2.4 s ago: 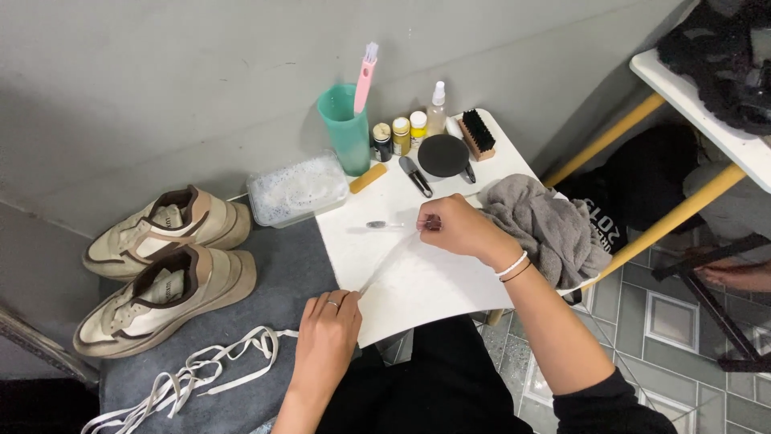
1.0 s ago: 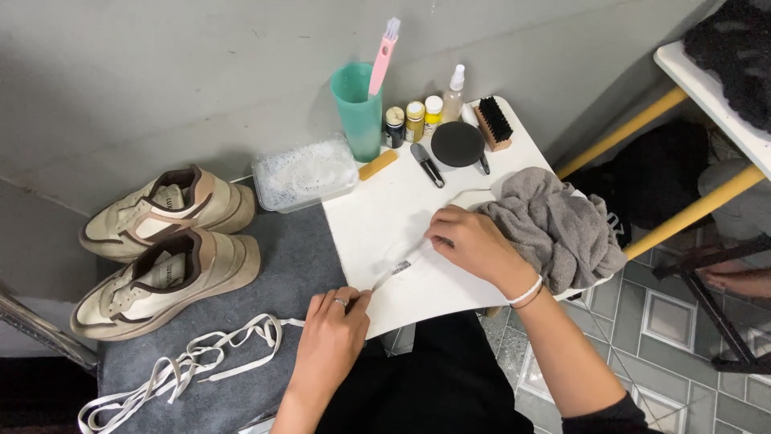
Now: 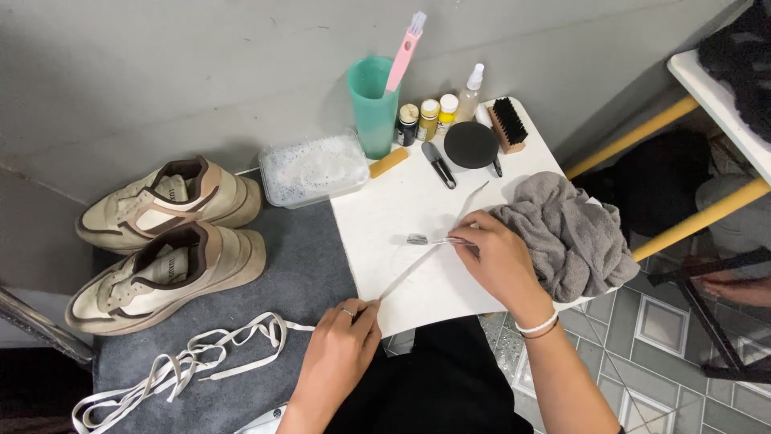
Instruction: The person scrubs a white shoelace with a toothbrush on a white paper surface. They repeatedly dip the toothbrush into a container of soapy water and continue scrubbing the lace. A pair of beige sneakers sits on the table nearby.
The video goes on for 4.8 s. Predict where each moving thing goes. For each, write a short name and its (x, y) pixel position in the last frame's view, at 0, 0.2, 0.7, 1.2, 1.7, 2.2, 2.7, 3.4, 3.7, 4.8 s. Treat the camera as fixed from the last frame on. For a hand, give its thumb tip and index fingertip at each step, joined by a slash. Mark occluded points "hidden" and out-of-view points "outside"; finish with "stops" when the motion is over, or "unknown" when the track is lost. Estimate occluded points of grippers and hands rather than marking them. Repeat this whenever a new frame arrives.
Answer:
clear-handled toothbrush: (442, 240) (450, 235) (445, 240) (444, 232) (410, 184) (357, 171) (374, 181) (463, 268) (461, 267) (444, 265)
white shoelace: (385, 293) (387, 292) (387, 293) (387, 293) (385, 293) (384, 294) (382, 294) (388, 289) (398, 279) (398, 277)
left hand: (372, 321)/(378, 302) (375, 320)/(378, 311) (376, 317)/(375, 315) (374, 321)/(379, 302) (374, 321)/(377, 301) (373, 319)/(377, 301) (371, 319)/(375, 302) (404, 258)/(426, 229) (395, 288)/(437, 240) (392, 295)/(427, 240)
right hand: (455, 243)/(450, 237) (458, 240)/(455, 233) (451, 245)/(459, 236) (455, 236)/(454, 226) (417, 208)/(416, 174) (399, 177)/(380, 187) (390, 187)/(377, 183) (478, 286)/(467, 262) (478, 285)/(467, 262) (459, 282)/(445, 265)

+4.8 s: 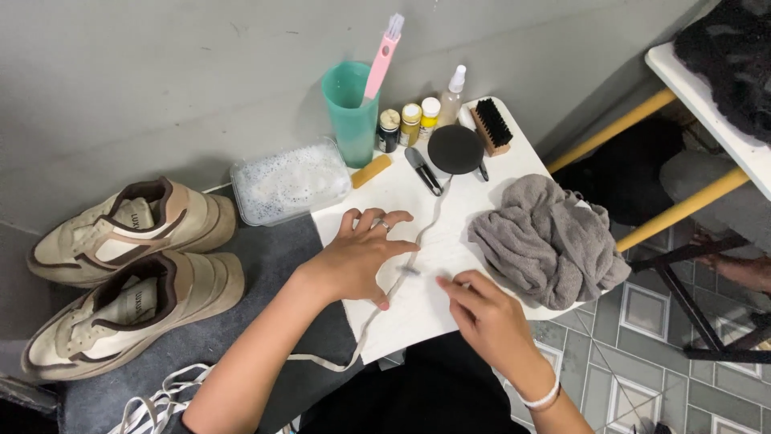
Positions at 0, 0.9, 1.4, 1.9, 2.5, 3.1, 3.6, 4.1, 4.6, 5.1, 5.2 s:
clear-handled toothbrush: (436, 278) (440, 277) (446, 268) (436, 282) (437, 285) (439, 282) (444, 272) (441, 273) (443, 273) (440, 276) (426, 294)
right hand: (453, 295)/(438, 279) (454, 297)/(443, 279) (459, 288)/(446, 283) (451, 301)/(434, 284) (450, 306)/(436, 288) (453, 302)/(438, 286) (459, 290)/(446, 276) (454, 291)/(443, 277) (459, 292)/(447, 291) (454, 296)/(439, 279) (442, 310)/(427, 301)

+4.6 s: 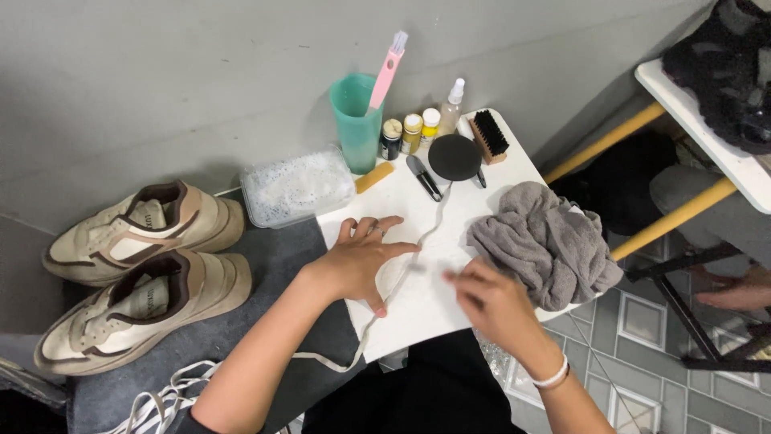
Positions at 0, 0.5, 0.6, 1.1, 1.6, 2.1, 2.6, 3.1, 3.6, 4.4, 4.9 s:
clear-handled toothbrush: (442, 275) (440, 278) (426, 294) (426, 295) (432, 288) (430, 289) (425, 294) (424, 292) (435, 281) (438, 277) (444, 269)
right hand: (458, 293)/(446, 292) (453, 296)/(439, 280) (441, 310)/(427, 302) (442, 309)/(428, 295) (448, 302)/(432, 291) (446, 304)/(432, 290) (442, 308)/(427, 296) (440, 309)/(427, 293) (450, 300)/(434, 285) (452, 297)/(439, 281) (457, 287)/(446, 272)

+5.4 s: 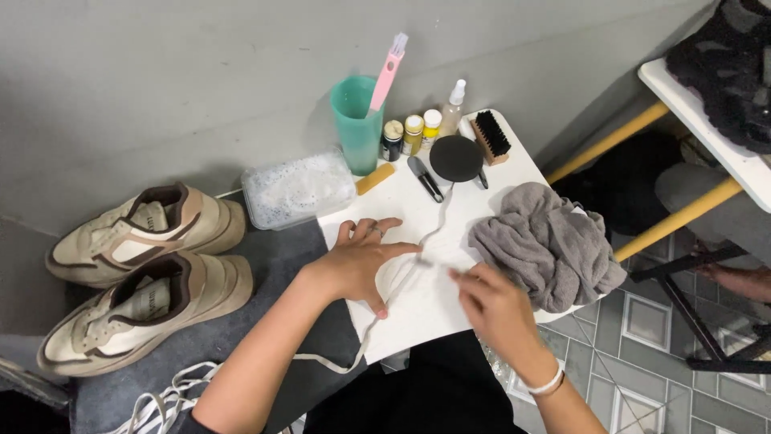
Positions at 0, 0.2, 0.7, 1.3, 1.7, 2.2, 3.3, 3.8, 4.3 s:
clear-handled toothbrush: (448, 271) (426, 293) (417, 299) (435, 284) (434, 280) (444, 270) (443, 273) (443, 275) (430, 288)
right hand: (460, 289)/(449, 275) (440, 308)/(428, 295) (435, 315)/(421, 303) (454, 304)/(439, 303) (450, 297)/(435, 283) (454, 287)/(446, 274) (458, 289)/(447, 275) (457, 291)/(445, 277) (443, 305)/(430, 295)

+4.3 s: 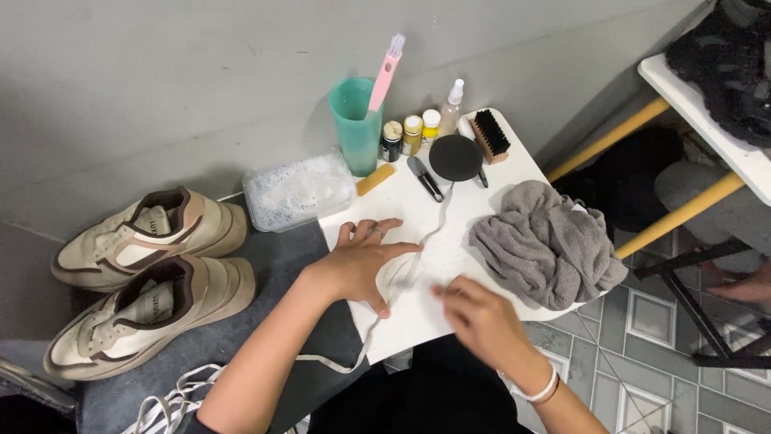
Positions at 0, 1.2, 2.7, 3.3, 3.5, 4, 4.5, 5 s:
clear-handled toothbrush: (431, 288) (429, 284) (425, 294) (427, 290) (439, 277) (446, 268) (442, 273) (432, 287)
right hand: (444, 305)/(431, 295) (444, 301)/(432, 286) (441, 309)/(427, 295) (443, 305)/(431, 293) (454, 295)/(440, 280) (461, 285)/(450, 282) (455, 292)/(444, 276) (446, 305)/(433, 291)

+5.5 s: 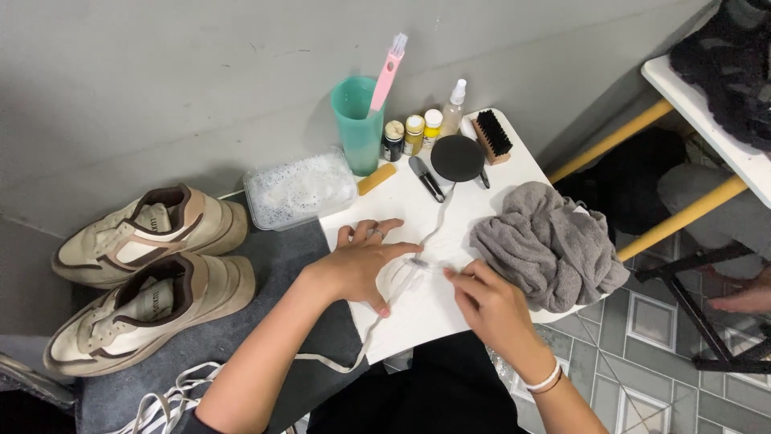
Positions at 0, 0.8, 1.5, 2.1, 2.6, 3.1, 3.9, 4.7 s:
clear-handled toothbrush: (442, 271) (447, 267) (427, 290) (444, 273) (437, 280) (429, 289) (425, 290) (444, 269)
right hand: (454, 287)/(445, 272) (460, 286)/(450, 271) (443, 305)/(428, 293) (459, 291)/(448, 279) (452, 296)/(438, 288) (444, 305)/(433, 294) (442, 305)/(427, 296) (459, 285)/(447, 270)

